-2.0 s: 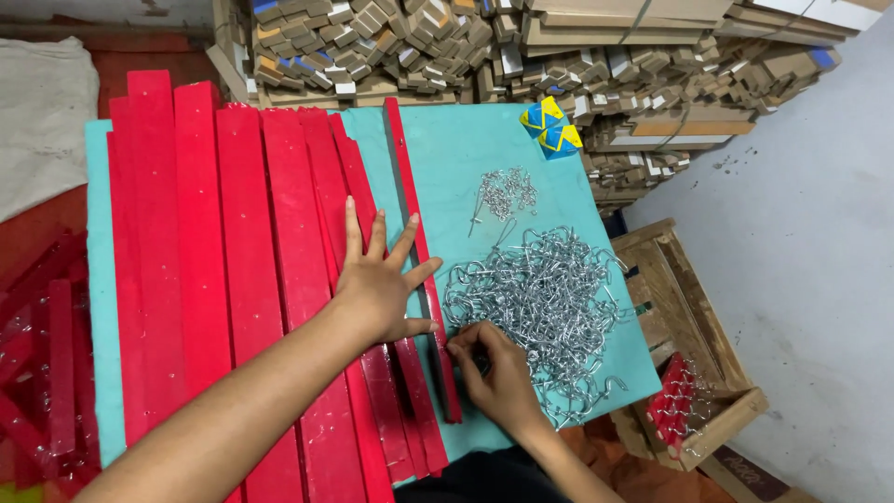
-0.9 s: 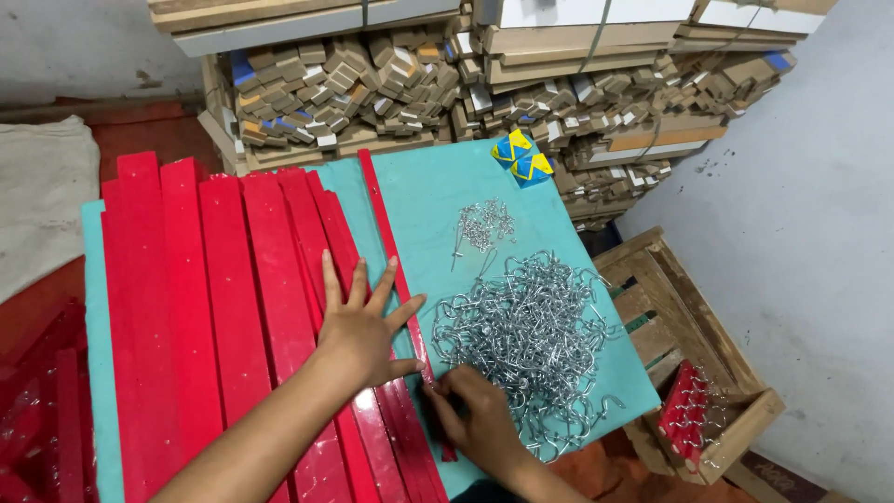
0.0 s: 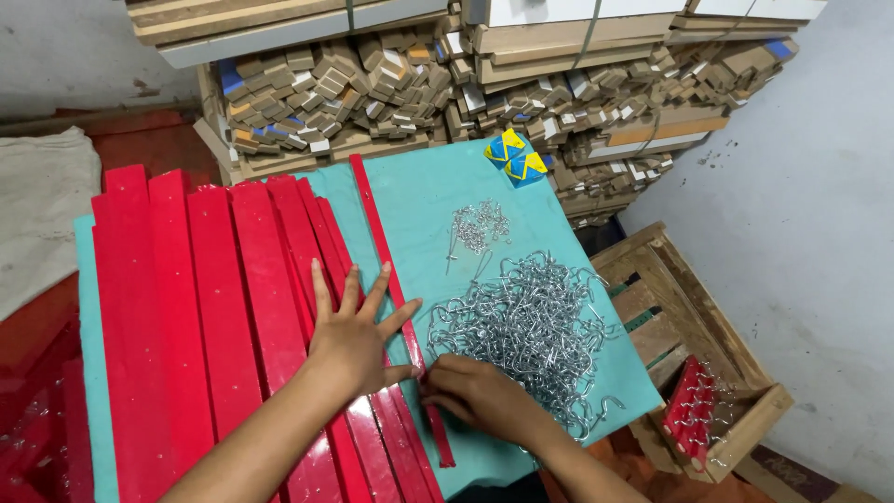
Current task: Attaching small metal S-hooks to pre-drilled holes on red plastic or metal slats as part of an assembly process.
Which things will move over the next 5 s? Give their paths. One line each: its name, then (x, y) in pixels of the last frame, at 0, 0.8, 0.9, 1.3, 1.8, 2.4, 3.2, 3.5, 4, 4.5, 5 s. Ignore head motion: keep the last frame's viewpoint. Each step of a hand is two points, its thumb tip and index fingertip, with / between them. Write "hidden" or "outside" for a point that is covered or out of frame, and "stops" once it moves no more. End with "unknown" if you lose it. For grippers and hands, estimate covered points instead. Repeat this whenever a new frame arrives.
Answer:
small metal hook: hidden hidden hidden hidden hidden hidden hidden (503, 252) (427, 239) (378, 217) (381, 220)
left hand: (422, 375)/(420, 300) (426, 374)/(422, 301) (425, 375)/(422, 301) (425, 373)/(422, 301) (425, 374)/(423, 301) (424, 375)/(420, 304) (399, 369)/(396, 310) stops
right hand: (426, 398)/(429, 395) (423, 390)/(437, 393) (422, 393)/(436, 395) (423, 390)/(432, 388) (424, 396)/(443, 392) (421, 395)/(434, 397) (503, 279)/(502, 271) (507, 264)/(505, 253) (427, 233)/(419, 223) (379, 208)/(377, 203) (382, 211)/(382, 208)

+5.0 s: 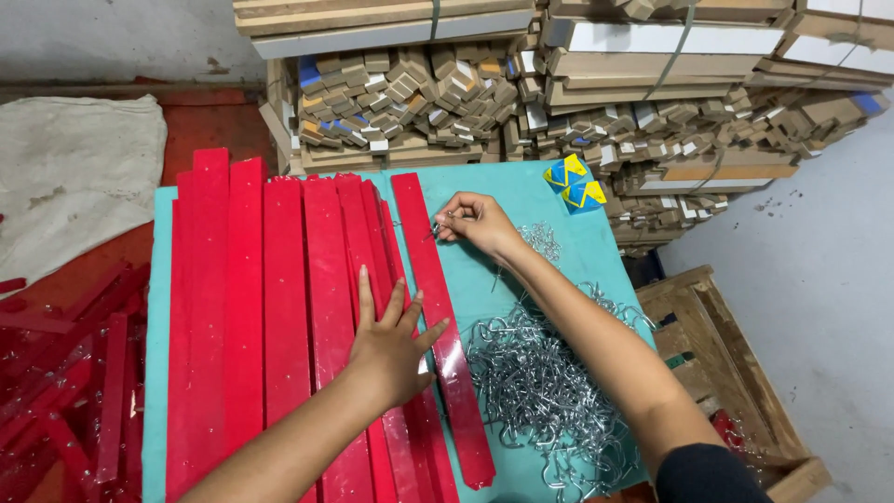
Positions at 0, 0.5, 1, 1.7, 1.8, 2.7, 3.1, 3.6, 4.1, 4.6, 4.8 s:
small metal hook: hidden hidden hidden (572, 280) (557, 275) (460, 289) (453, 294) (437, 302) stops
small metal hook: hidden hidden hidden hidden hidden hidden hidden hidden (487, 315) (516, 306) (508, 317)
left hand: (435, 377)/(444, 324) (437, 379)/(445, 326) (433, 378)/(442, 325) (431, 377)/(440, 326) (431, 379)/(439, 327) (433, 377)/(438, 326) (433, 378)/(438, 325) (431, 375)/(437, 327) (430, 376)/(436, 329) (430, 378)/(445, 340) (431, 377)/(446, 342)
right hand: (437, 218)/(437, 216) (430, 234)/(427, 235) (480, 245)/(478, 225) (575, 285)/(570, 266) (562, 278)/(563, 266) (463, 294)/(453, 285) (458, 295)/(449, 291) (439, 302)/(436, 299) (491, 329)/(486, 314) (517, 318)/(521, 308) (506, 337)/(504, 323)

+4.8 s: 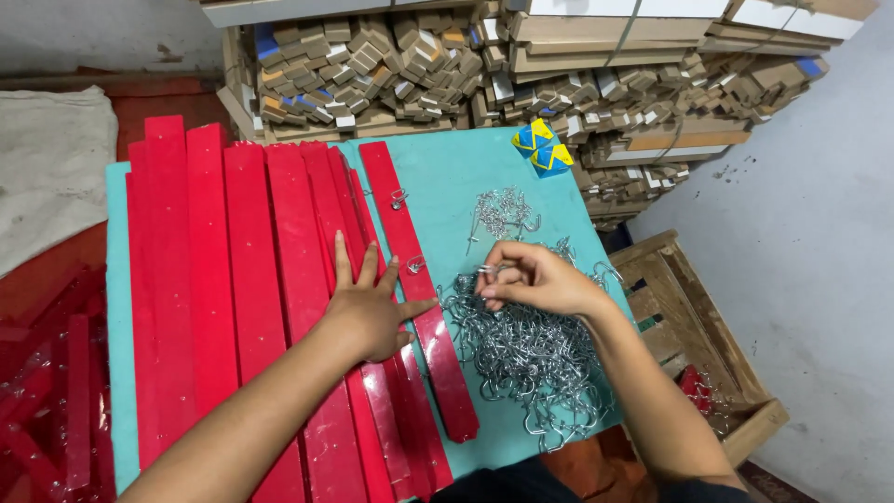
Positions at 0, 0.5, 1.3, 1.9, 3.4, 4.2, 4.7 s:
small metal hook: (486, 272) (449, 321) (450, 321) (436, 332) stops
small metal hook: hidden hidden hidden hidden (448, 301) (446, 168) (392, 145)
right hand: (485, 292)/(483, 279) (449, 335)/(448, 322) (450, 333)/(445, 328) (453, 336)/(431, 332) (450, 309)/(450, 302) (446, 172)/(446, 176) (392, 137)/(391, 139)

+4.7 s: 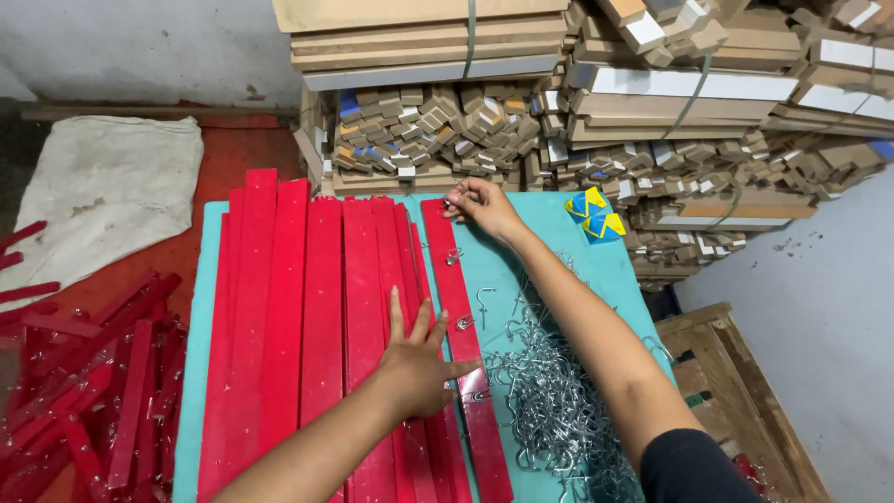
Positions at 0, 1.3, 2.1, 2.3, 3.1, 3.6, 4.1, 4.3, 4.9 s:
small metal hook: (450, 204) (449, 203) (445, 200) (438, 195) (446, 192) (446, 184) (436, 191) (440, 193) (441, 211)
right hand: (450, 197)/(449, 198) (450, 194)/(447, 200) (442, 198)/(444, 202) (436, 200)/(441, 203) (438, 198)/(439, 197) (428, 197)/(445, 197) (423, 208)/(440, 205) (423, 206)/(445, 204) (492, 299)/(495, 294)

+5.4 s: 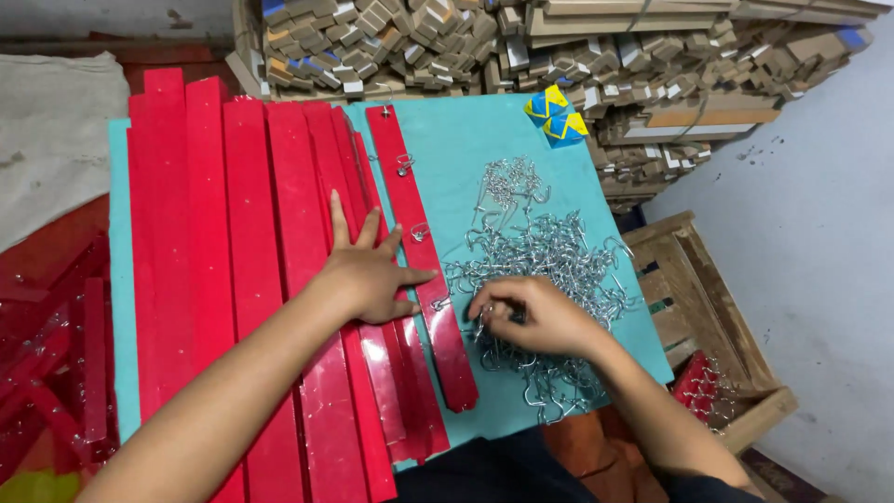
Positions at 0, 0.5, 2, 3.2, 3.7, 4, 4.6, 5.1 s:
red slat with drilled holes: (422, 257) (422, 255) (422, 265) (426, 261) (427, 261) (431, 264) (443, 252) (573, 234)
small metal hook: (404, 165) (404, 165) (404, 165) (404, 165) (405, 151) (406, 151) (423, 128) (578, 107)
small metal hook: (419, 232) (419, 232) (419, 232) (419, 232) (420, 216) (422, 211) (439, 209) (615, 242)
small metal hook: (439, 303) (439, 303) (439, 303) hidden hidden (445, 288) (459, 290) (570, 276)
small metal hook: (386, 110) (386, 110) (386, 110) (386, 110) (387, 103) (390, 104) (407, 58) (591, 29)
small metal hook: (483, 316) (477, 369) (466, 384) (469, 384) (472, 375) (475, 380) (493, 400) (599, 389)
left hand: (419, 306)/(429, 275) (415, 311)/(427, 274) (425, 321)/(432, 286) (424, 304)/(451, 294) (446, 291)/(452, 281) (453, 264)/(434, 240) (451, 190)/(416, 209) (602, 183)/(563, 184)
right hand: (489, 324)/(474, 316) (484, 369)/(476, 368) (475, 381)/(472, 389) (456, 392)/(471, 378) (463, 358)/(468, 362) (464, 360)/(465, 359) (484, 381)/(476, 365) (575, 374)/(560, 355)

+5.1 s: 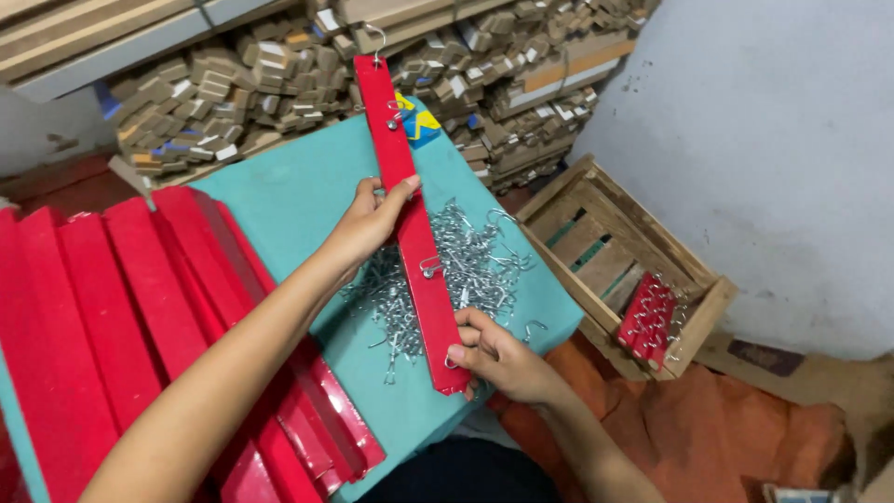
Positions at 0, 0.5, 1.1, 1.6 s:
red slat with drilled holes: (412, 231) (613, 228) (641, 273) (630, 286)
small metal hook: (394, 116) (638, 141) (671, 231) (657, 254)
small metal hook: (475, 220) (617, 197) (649, 258) (638, 275)
small metal hook: (430, 267) (611, 261) (635, 288) (627, 296)
small metal hook: (377, 46) (658, 90) (692, 205) (674, 235)
small metal hook: (453, 361) (595, 331) (620, 321) (615, 320)
left hand: (415, 179)/(400, 188) (639, 251)/(600, 198) (662, 285)/(640, 273) (652, 290)/(624, 280)
right hand: (451, 353)/(444, 339) (599, 322)/(594, 313) (661, 307)/(647, 313) (646, 307)/(641, 302)

